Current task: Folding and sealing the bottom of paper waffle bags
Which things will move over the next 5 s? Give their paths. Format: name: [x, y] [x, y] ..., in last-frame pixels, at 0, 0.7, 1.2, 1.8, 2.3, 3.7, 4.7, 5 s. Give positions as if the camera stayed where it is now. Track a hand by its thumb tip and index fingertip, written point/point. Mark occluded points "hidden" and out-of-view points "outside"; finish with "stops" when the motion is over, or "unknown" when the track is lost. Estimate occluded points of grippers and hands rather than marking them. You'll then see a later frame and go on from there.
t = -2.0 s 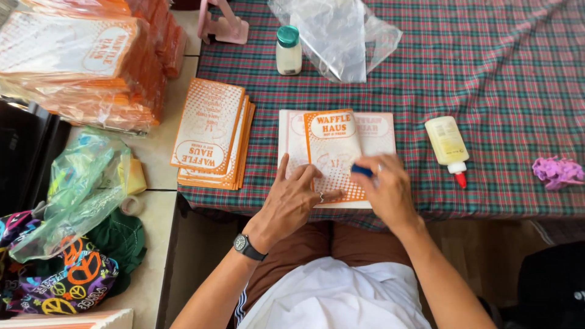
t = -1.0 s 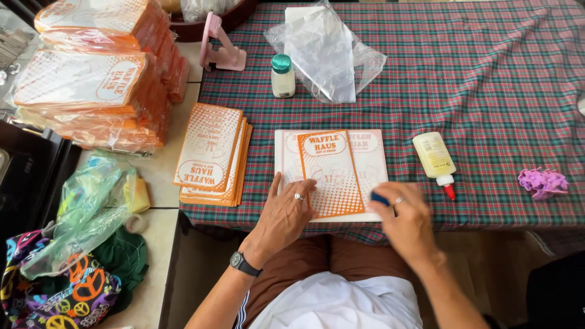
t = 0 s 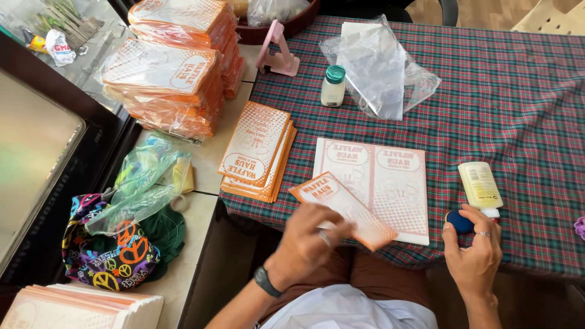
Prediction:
folded orange Waffle Haus paper bag: [344, 210] [261, 142] stops
left hand: [341, 231]/[353, 224] [296, 150]/[246, 125] [302, 166]/[275, 135] [316, 229]/[313, 202] [314, 229]/[310, 199] [319, 227]/[315, 217] stops
right hand: [450, 225]/[463, 212] [410, 244]/[420, 223] [410, 246]/[419, 228] [412, 245]/[420, 232] [411, 245]/[421, 228] [410, 246]/[419, 235] [408, 245]/[415, 233] [378, 242]/[382, 232]

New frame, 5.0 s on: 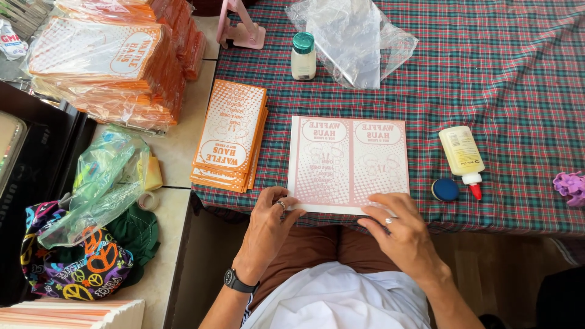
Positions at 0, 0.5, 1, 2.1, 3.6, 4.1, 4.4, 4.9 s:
left hand: [301, 210]/[294, 203] [304, 209]/[296, 201] [303, 210]/[295, 202] [302, 204]/[295, 201] [294, 209]/[291, 200] [295, 200]/[291, 201] [297, 195]/[291, 198] [299, 194]/[292, 200]
right hand: [360, 220]/[363, 209] [352, 213]/[351, 210] [353, 209]/[351, 209] [352, 208]/[352, 209] [349, 206]/[350, 210] [349, 201]/[352, 207] [350, 200]/[355, 205] [349, 199]/[360, 202]

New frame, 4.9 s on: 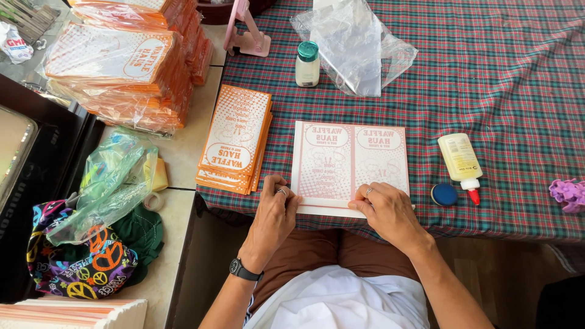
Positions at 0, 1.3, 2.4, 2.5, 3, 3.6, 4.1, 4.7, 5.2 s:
left hand: [300, 196]/[293, 203] [293, 199]/[308, 204] [303, 228]/[324, 205] [305, 228]/[328, 205] [318, 227]/[342, 203] [319, 221]/[352, 206] [321, 220]/[361, 205] stops
right hand: [350, 203]/[360, 205] [352, 204]/[361, 206] [357, 211]/[364, 203] [359, 210]/[364, 205] [361, 207]/[364, 203] [374, 211]/[379, 206] [375, 209]/[379, 206] [383, 209]/[388, 208] [393, 210]/[399, 202]

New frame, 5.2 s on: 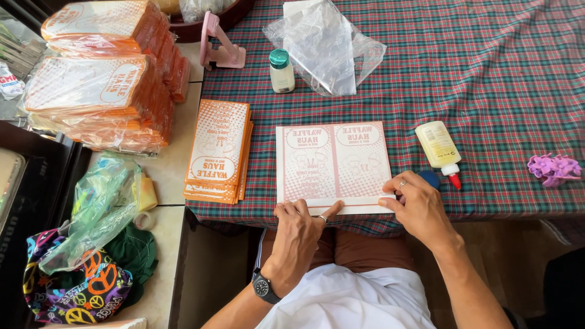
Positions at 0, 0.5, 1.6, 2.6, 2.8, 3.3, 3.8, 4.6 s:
round dark blue cap: [428, 179] [425, 182] [377, 202] [304, 205] [293, 202] [314, 206] [267, 199] [272, 201]
left hand: [309, 220]/[346, 201] [306, 220]/[346, 201] [303, 227]/[316, 203] [313, 231]/[296, 193] [318, 231]/[302, 196] [320, 211]/[314, 201] [271, 205]/[274, 204] [280, 207]/[275, 198]
right hand: [381, 202]/[386, 193] [413, 193]/[421, 178] [373, 213]/[371, 200] [301, 218]/[305, 192] [296, 216]/[299, 189] [325, 211]/[321, 206] stops

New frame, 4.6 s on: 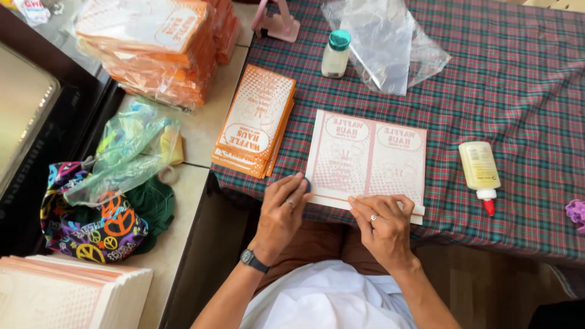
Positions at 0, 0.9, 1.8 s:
round dark blue cap: [303, 186] [345, 202] [424, 215]
left hand: [308, 193]/[306, 183] [325, 210]/[326, 195] [329, 207]/[329, 196]
right hand: [352, 206]/[348, 201] [333, 205]/[344, 198] [412, 211]/[421, 204]

